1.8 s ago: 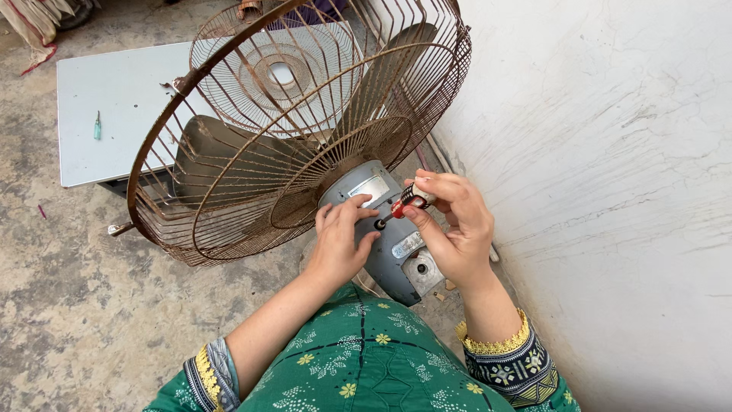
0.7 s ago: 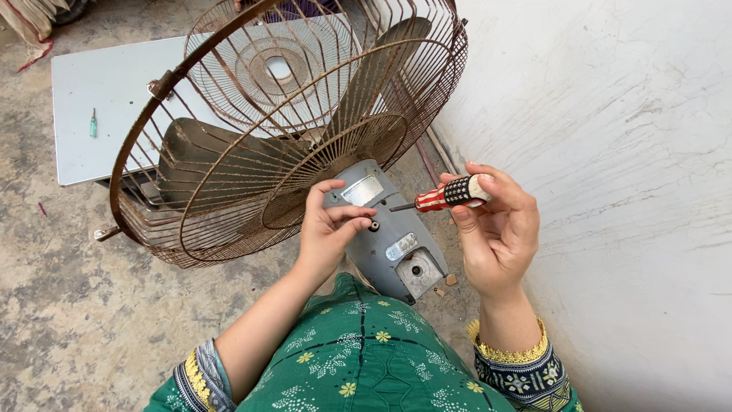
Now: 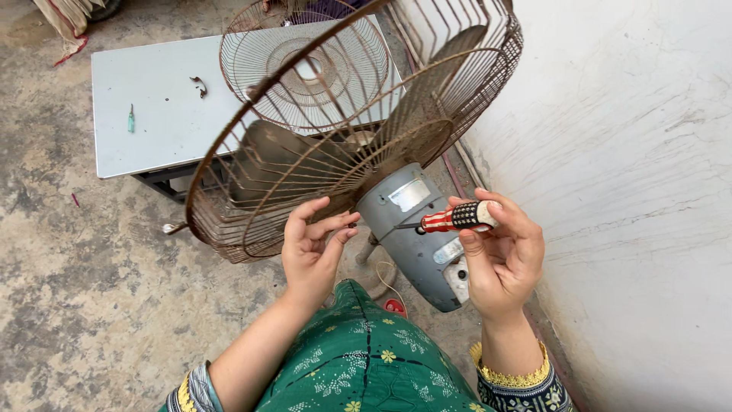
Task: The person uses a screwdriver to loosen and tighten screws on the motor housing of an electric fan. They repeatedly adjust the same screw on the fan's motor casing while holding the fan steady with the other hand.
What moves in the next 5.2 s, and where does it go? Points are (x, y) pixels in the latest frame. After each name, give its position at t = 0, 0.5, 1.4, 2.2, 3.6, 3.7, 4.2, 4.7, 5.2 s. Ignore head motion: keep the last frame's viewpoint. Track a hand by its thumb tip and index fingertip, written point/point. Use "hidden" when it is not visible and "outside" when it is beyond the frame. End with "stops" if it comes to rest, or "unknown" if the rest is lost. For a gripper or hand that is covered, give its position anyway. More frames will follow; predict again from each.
red stars-and-stripes screwdriver: (450, 220) (506, 248) (265, 373) (161, 148) (208, 88) (208, 88) (229, 102) (243, 116) (234, 114)
small dark screw: (352, 225) (346, 249) (186, 296) (105, 243) (198, 146) (201, 150) (231, 172) (238, 180) (230, 200)
left hand: (347, 232)/(326, 202) (340, 255)/(322, 229) (156, 321)/(91, 346) (6, 247)/outside (144, 84)/(133, 73) (149, 88)/(139, 78) (193, 115)/(187, 101) (206, 129)/(207, 113) (189, 120)/(182, 105)
right hand: (463, 230)/(493, 208) (520, 262)/(565, 266) (274, 411)/(318, 399) (167, 148)/(184, 155) (196, 92)/(213, 86) (197, 93)/(214, 87) (220, 107)/(233, 100) (236, 119)/(253, 111) (226, 118)/(245, 110)

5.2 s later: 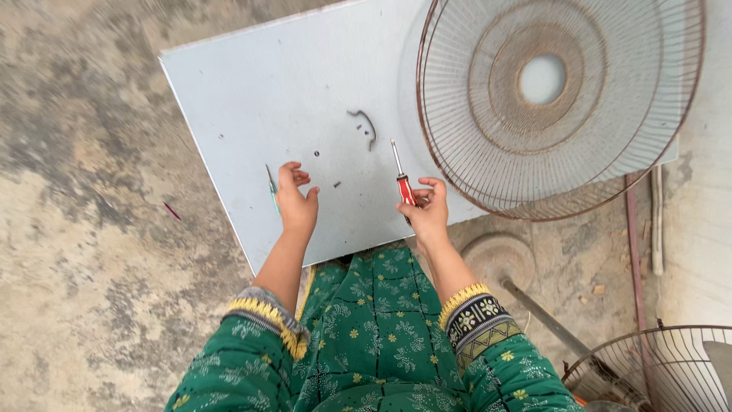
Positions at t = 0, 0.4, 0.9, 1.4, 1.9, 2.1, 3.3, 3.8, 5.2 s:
red stars-and-stripes screwdriver: (406, 192) (442, 262) outside outside outside outside outside outside outside
left hand: (317, 191)/(298, 166) (311, 273)/(279, 256) outside outside outside outside outside outside outside
right hand: (397, 205)/(420, 179) (431, 275)/(465, 250) outside outside outside outside outside outside outside

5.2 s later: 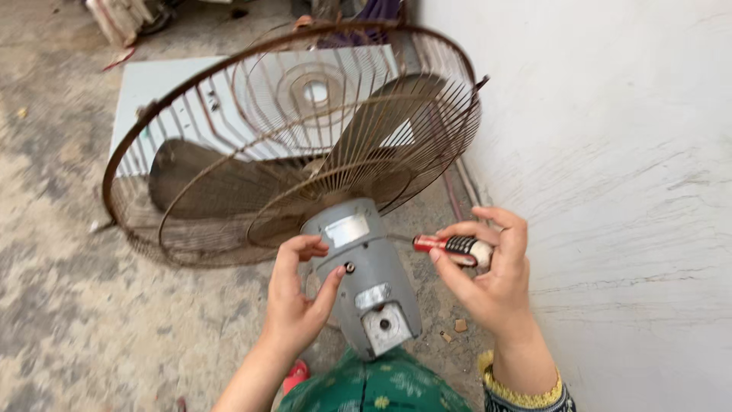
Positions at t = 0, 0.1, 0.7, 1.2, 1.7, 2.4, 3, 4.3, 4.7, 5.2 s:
red stars-and-stripes screwdriver: (444, 245) (434, 247) (394, 242) (383, 236) (409, 230) (406, 225) (393, 211) (387, 211) (407, 198) (398, 223)
left hand: (339, 270)/(318, 240) (332, 266)/(308, 235) (315, 293)/(312, 231) (313, 291)/(313, 229) (355, 311)/(335, 252) (363, 322)/(341, 263) (347, 321)/(331, 260) (343, 333)/(324, 269) (357, 326)/(331, 264) (378, 327)/(347, 267)
right hand: (437, 251)/(481, 209) (432, 250)/(471, 208) (390, 247)/(433, 206) (380, 236)/(424, 198) (409, 227)/(444, 184) (404, 221)/(432, 178) (386, 198)/(409, 165) (381, 211)/(359, 161) (397, 172)/(405, 149) (383, 201)/(384, 170)

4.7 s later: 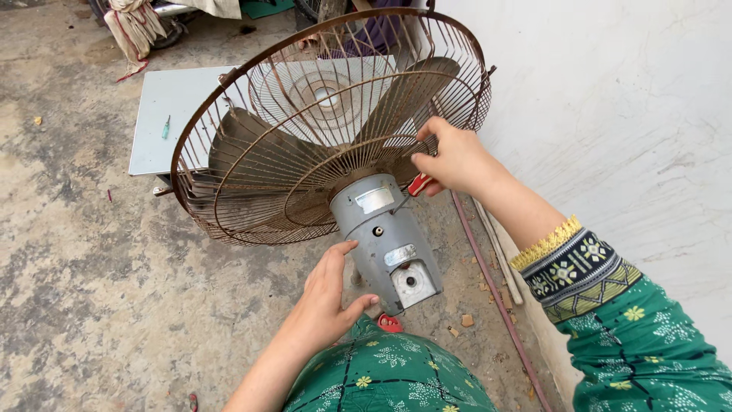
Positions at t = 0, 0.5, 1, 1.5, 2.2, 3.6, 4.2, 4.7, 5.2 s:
red stars-and-stripes screwdriver: (421, 182) (415, 200) (424, 202) (431, 186) (423, 197) (422, 191) (424, 187) (425, 194) (421, 204)
left hand: (377, 299)/(352, 242) (396, 299)/(368, 243) (404, 298)/(378, 242) (407, 297)/(380, 242) (407, 296)/(377, 242) (404, 294)/(378, 239) (412, 293)/(384, 240) (427, 293)/(393, 245) (396, 290)/(371, 240)
right hand: (413, 158)/(419, 139) (402, 180)/(402, 154) (409, 205)/(402, 175) (426, 162)/(430, 147) (419, 179)/(422, 148) (411, 203)/(400, 164) (410, 199)/(421, 152) (401, 189)/(406, 161) (396, 190)/(411, 165)

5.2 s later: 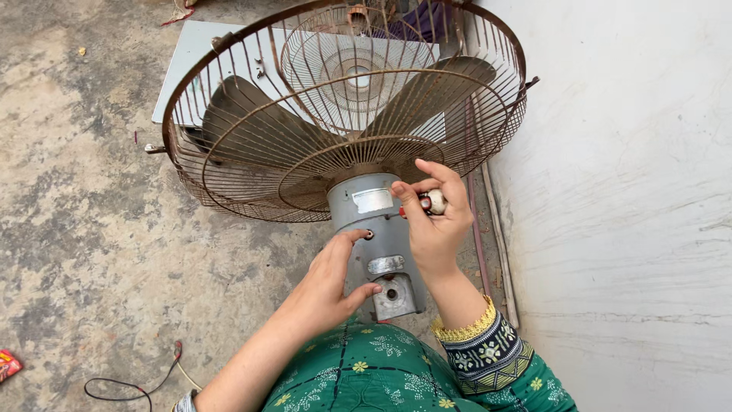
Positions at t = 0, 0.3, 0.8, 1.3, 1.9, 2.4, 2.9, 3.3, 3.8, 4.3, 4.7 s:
red stars-and-stripes screwdriver: (420, 206) (407, 208) (411, 196) (403, 216) (380, 206) (411, 188) (420, 182) (410, 192) (415, 192) (409, 196) (404, 196)
left hand: (377, 288)/(363, 232) (359, 281)/(353, 227) (348, 272)/(341, 217) (346, 272)/(342, 216) (343, 272)/(341, 215) (334, 269)/(335, 214) (317, 268)/(325, 214) (330, 272)/(336, 216) (334, 269)/(339, 217) (320, 252)/(333, 204) (317, 251)/(332, 202)
right hand: (397, 186)/(418, 163) (395, 214)/(437, 178) (400, 186)/(433, 180) (395, 205)/(425, 199) (368, 213)/(397, 170) (401, 183)/(439, 159) (406, 171)/(454, 159) (396, 182)/(440, 164) (404, 186)/(447, 169) (400, 191)/(442, 184) (393, 194)/(430, 186)

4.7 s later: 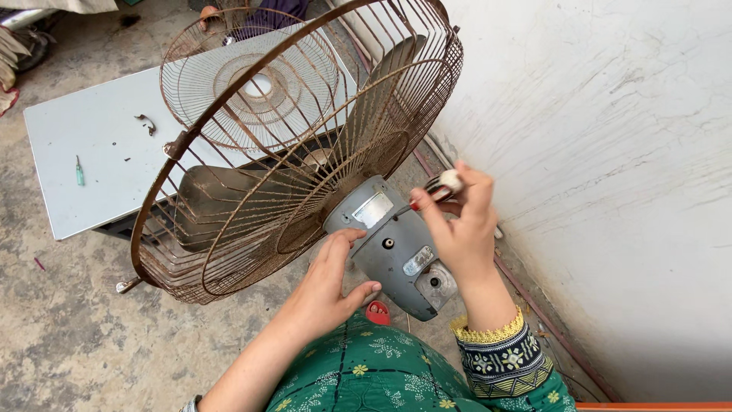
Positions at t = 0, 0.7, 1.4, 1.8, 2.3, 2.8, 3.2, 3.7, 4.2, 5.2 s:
red stars-and-stripes screwdriver: (431, 193) (438, 196) (432, 187) (431, 183) (426, 185) (436, 184) (427, 185) (428, 192) (425, 185) (420, 182)
right hand: (418, 196)/(453, 173) (426, 191)/(467, 169) (419, 183)/(455, 162) (423, 181)/(454, 153) (418, 186)/(445, 161) (432, 182)/(460, 155) (423, 183)/(444, 153) (421, 190)/(445, 163) (423, 187)/(440, 158) (407, 196)/(407, 187)

